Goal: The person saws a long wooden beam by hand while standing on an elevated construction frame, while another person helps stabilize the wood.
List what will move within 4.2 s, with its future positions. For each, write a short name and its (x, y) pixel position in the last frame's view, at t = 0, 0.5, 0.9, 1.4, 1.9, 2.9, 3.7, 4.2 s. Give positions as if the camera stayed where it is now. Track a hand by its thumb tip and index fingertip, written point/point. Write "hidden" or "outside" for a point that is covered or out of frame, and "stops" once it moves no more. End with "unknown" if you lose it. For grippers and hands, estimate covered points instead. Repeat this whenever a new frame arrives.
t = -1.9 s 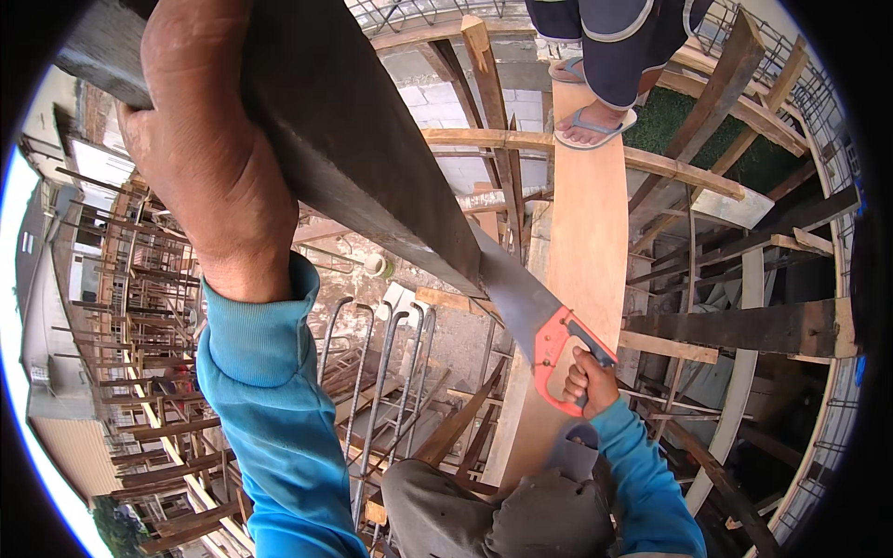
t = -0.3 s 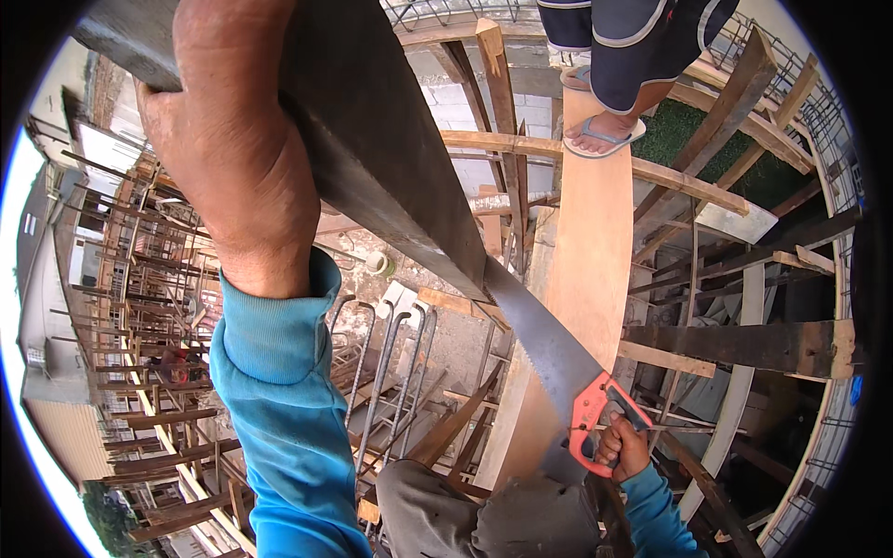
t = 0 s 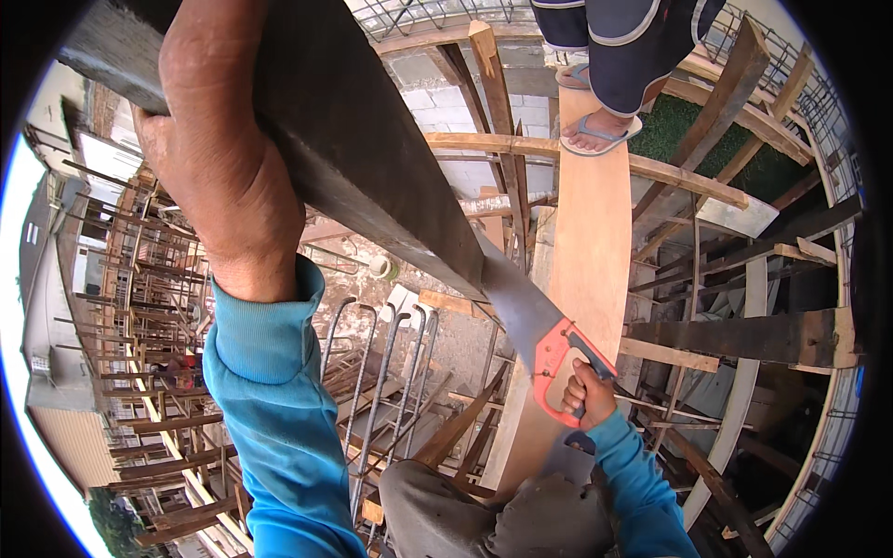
hand saw with orange-red handle: (539, 324) (540, 321) (510, 278) (513, 285) (562, 356) (553, 362) (525, 313) (517, 304)
left hand: (164, 36)/outside (178, 26)/outside outside (183, 27)/outside (184, 27)/outside outside unknown
right hand: (581, 362)/(585, 382) (585, 356)/(588, 371) (555, 313)/(561, 327) (553, 317)/(559, 334) (598, 376)/(604, 396) (592, 394)/(594, 410) (571, 358)/(575, 377) (561, 350)/(568, 372)

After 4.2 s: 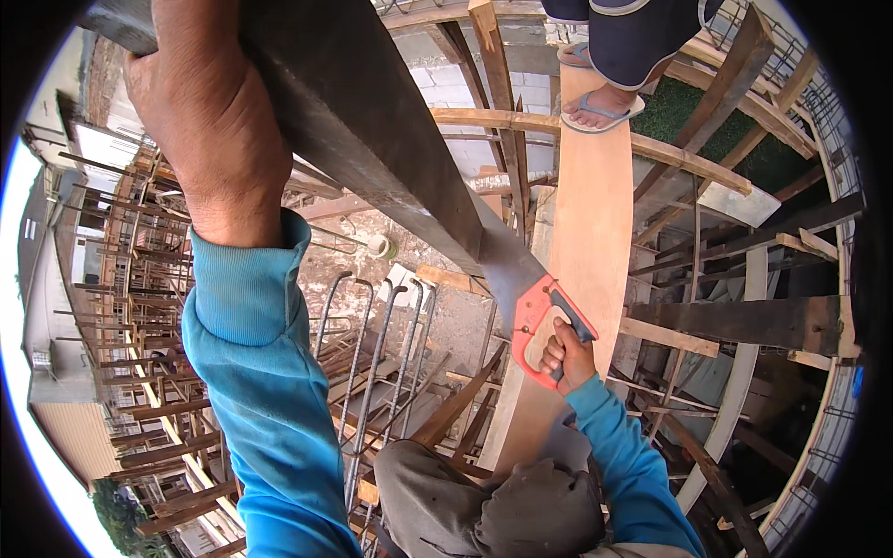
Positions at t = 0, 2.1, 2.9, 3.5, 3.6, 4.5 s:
hand saw with orange-red handle: (516, 278) (528, 305) (520, 286) (538, 289) (521, 269) (561, 329)
right hand: (561, 326)/(567, 348) (574, 360)/(573, 373) (571, 330)/(574, 353) (621, 326)/(596, 328) (593, 302)/(577, 287) (629, 348)/(613, 373)

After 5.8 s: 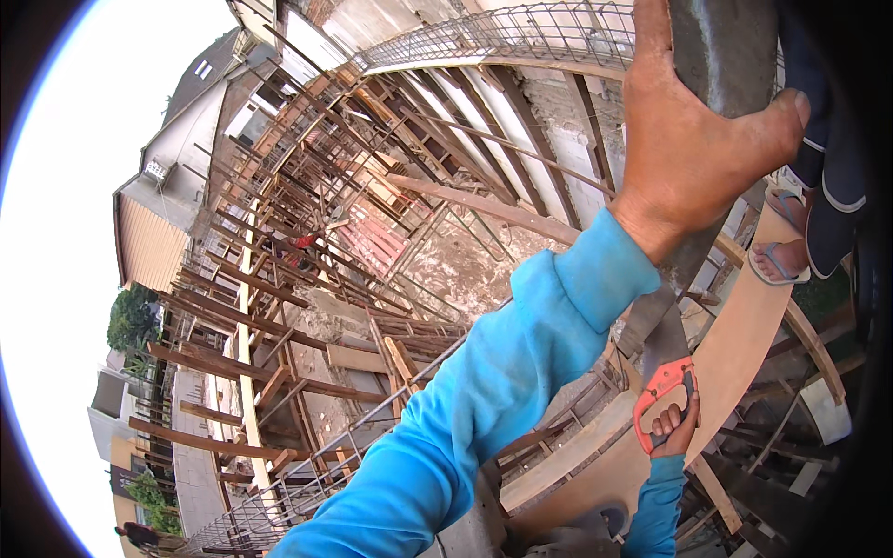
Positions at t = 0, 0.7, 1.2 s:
hand saw with orange-red handle: (667, 356) (660, 439) (663, 419)
left hand: (818, 127)/outside (799, 115)/outside (789, 117)/outside
right hand: (698, 401)/(687, 396) (687, 489)/(669, 494) (689, 478)/(680, 472)

